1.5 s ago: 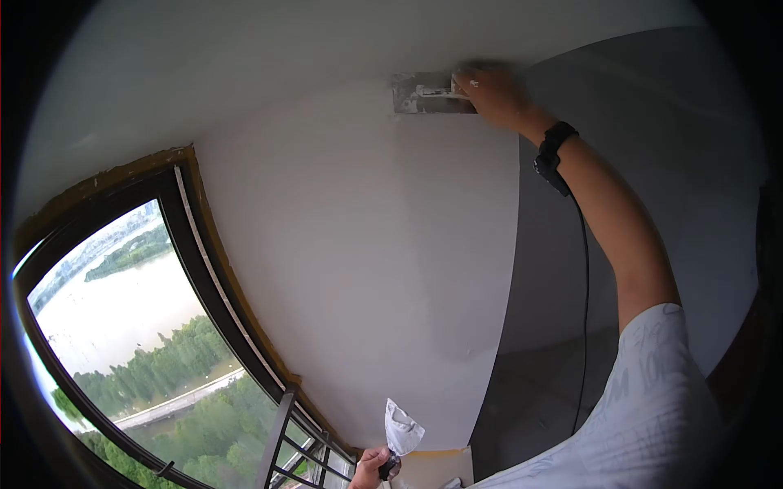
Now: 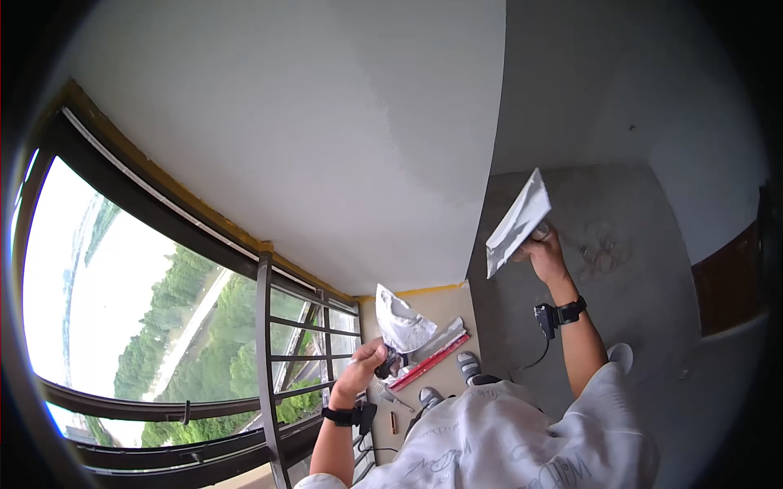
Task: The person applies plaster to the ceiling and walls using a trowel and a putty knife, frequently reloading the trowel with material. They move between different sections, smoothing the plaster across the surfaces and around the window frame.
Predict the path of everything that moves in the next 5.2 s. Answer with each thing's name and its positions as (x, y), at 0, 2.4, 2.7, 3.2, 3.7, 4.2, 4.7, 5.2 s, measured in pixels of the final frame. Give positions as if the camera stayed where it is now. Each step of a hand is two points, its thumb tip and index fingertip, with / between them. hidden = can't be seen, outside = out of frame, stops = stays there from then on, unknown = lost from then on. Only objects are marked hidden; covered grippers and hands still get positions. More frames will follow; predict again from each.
putty knife with black handle: (400, 330) hidden outside outside outside hidden hidden hidden

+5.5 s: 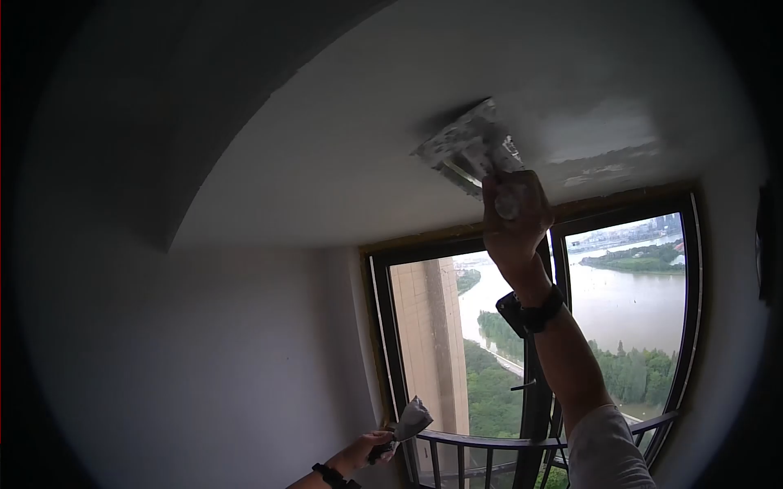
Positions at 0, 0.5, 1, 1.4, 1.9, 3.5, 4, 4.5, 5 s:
rectangular steel plastering trowel: (472, 149) (392, 304) (597, 444) outside (688, 436) (714, 223) (759, 208) hidden (705, 224)
putty knife with black handle: (409, 424) (402, 418) (531, 455) (598, 453) (681, 405) (628, 440) (627, 442) stops
left hand: (388, 431)/(393, 446) (384, 423)/(392, 438) (510, 455)/(499, 468) (579, 448)/(567, 463) (659, 430)/(663, 424) (614, 445)/(614, 442) (610, 447)/(611, 442) (611, 447)/(614, 445) (612, 448)/(618, 445)
right hand: (491, 182)/(499, 185) (410, 316)/(421, 305) (587, 449)/(597, 435) outside (666, 460)/(681, 445) (701, 238)/(703, 235) (754, 214)/(755, 210) unknown

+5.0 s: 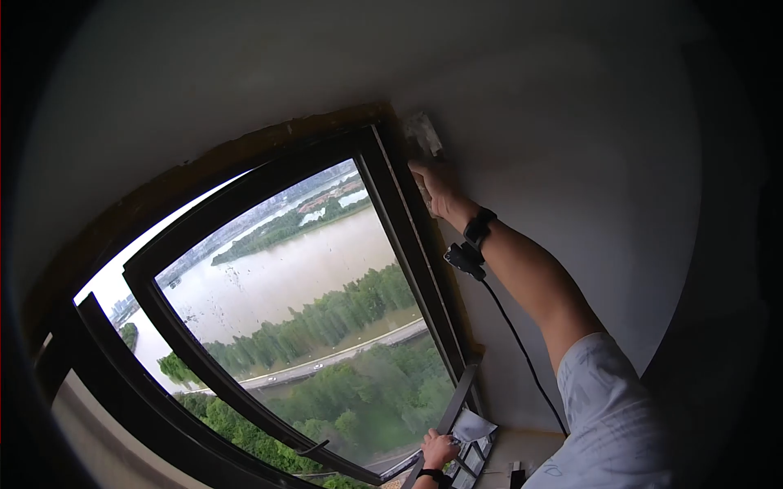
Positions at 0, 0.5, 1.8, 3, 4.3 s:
rectangular steel plastering trowel: (426, 159) (545, 120) (674, 366) (596, 287) (448, 138)
putty knife with black handle: (470, 430) (466, 430) (622, 386) (475, 390) (472, 401)
left hand: (455, 448)/(453, 439) (456, 450)/(448, 443) (603, 395)/(599, 414) (475, 411)/(462, 413) (468, 424)/(460, 420)
right hand: (409, 159)/(420, 172) (532, 117)/(529, 129) (693, 332)/(687, 356) (611, 280)/(605, 279) (466, 131)/(460, 119)

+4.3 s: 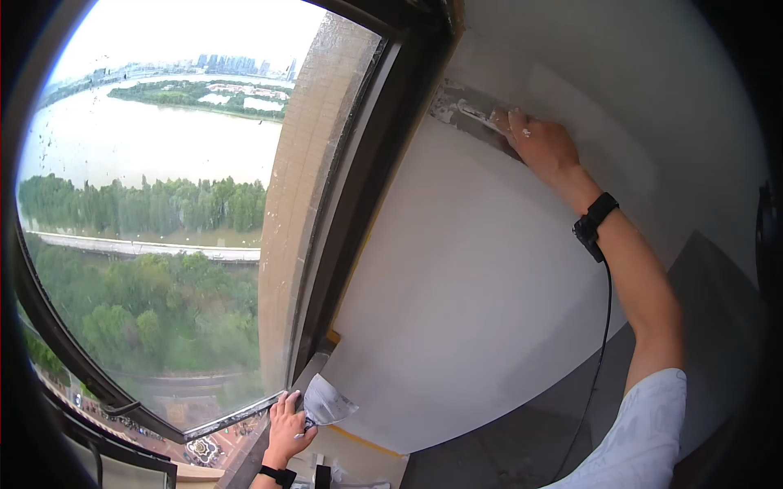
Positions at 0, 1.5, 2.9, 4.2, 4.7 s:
rectangular steel plastering trowel: (489, 122) (647, 190) (530, 386) (466, 117) (453, 120)
putty knife with black handle: (323, 403) (323, 404) (427, 364) (306, 423) (309, 426)
left hand: (315, 430)/(305, 421) (314, 430)/(304, 421) (417, 406)/(408, 402) (304, 446)/(292, 433) (309, 451)/(295, 434)
right hand: (517, 134)/(519, 119) (665, 201)/(668, 186) (547, 384)/(546, 383) (457, 104)/(445, 120) (425, 111)/(425, 108)

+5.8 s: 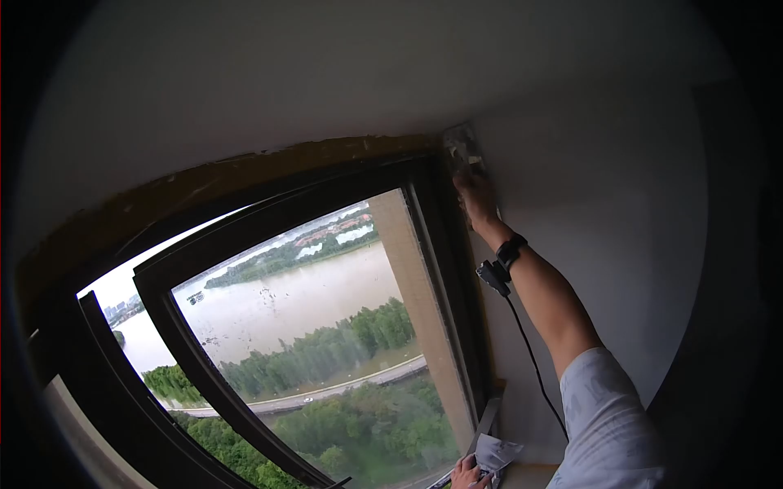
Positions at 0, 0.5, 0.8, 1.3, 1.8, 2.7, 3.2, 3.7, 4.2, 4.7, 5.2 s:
rectangular steel plastering trowel: (470, 171) (468, 185) (472, 207) (471, 194) (467, 177) (509, 260) (444, 173) (426, 173) (460, 188) (488, 205) (466, 177)
right hand: (455, 175)/(455, 180) (458, 168)/(455, 177) (457, 191)/(458, 201) (461, 189)/(462, 202) (455, 171)/(457, 168) (528, 258)/(517, 268) (461, 165)/(447, 175) (443, 161)/(440, 181) (483, 176)/(469, 184) (483, 181)/(480, 199) (454, 167)/(457, 165)

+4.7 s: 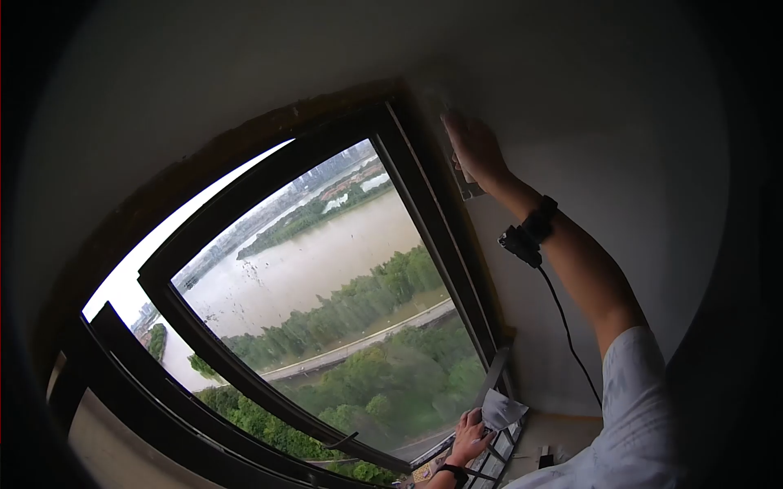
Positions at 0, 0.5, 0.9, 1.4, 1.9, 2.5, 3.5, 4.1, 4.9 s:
rectangular steel plastering trowel: (458, 144) (434, 115) (448, 172) (432, 119) (465, 193) (432, 113) (701, 108) (642, 88) (694, 77)
right hand: (445, 118)/(449, 139) (417, 107)/(425, 104) (426, 141)/(433, 146) (420, 103)/(428, 90) (442, 174)/(456, 197) (417, 111)/(426, 88) (684, 96)/(689, 112) (650, 70)/(638, 77) (698, 73)/(706, 77)

